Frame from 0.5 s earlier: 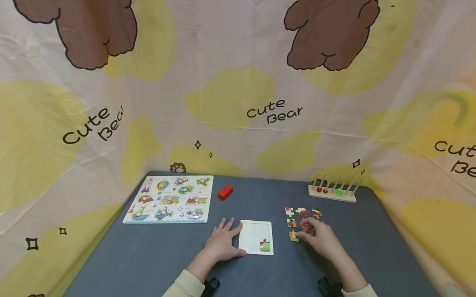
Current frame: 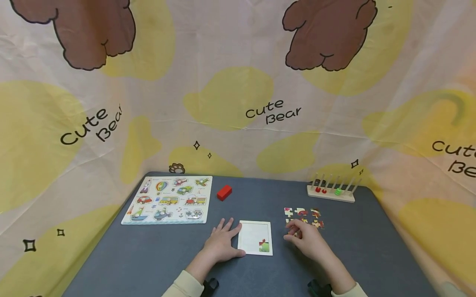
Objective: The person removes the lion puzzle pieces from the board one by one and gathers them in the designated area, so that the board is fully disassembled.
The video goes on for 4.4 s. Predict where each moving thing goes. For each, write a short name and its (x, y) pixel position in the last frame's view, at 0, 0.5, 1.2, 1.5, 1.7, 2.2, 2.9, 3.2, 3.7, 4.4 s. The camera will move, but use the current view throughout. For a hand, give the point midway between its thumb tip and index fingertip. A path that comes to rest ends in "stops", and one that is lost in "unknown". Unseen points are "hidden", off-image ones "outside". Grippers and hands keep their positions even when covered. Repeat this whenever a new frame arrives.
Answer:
green and red lion puzzle piece: (264, 246) (264, 246) (264, 244) (264, 247) (264, 246) (265, 246) (263, 246) (272, 244) (311, 232) (322, 237)
right hand: (283, 234) (271, 238) (257, 248) (255, 252) (256, 251) (257, 250) (258, 248) (269, 238) (306, 225) (319, 232)

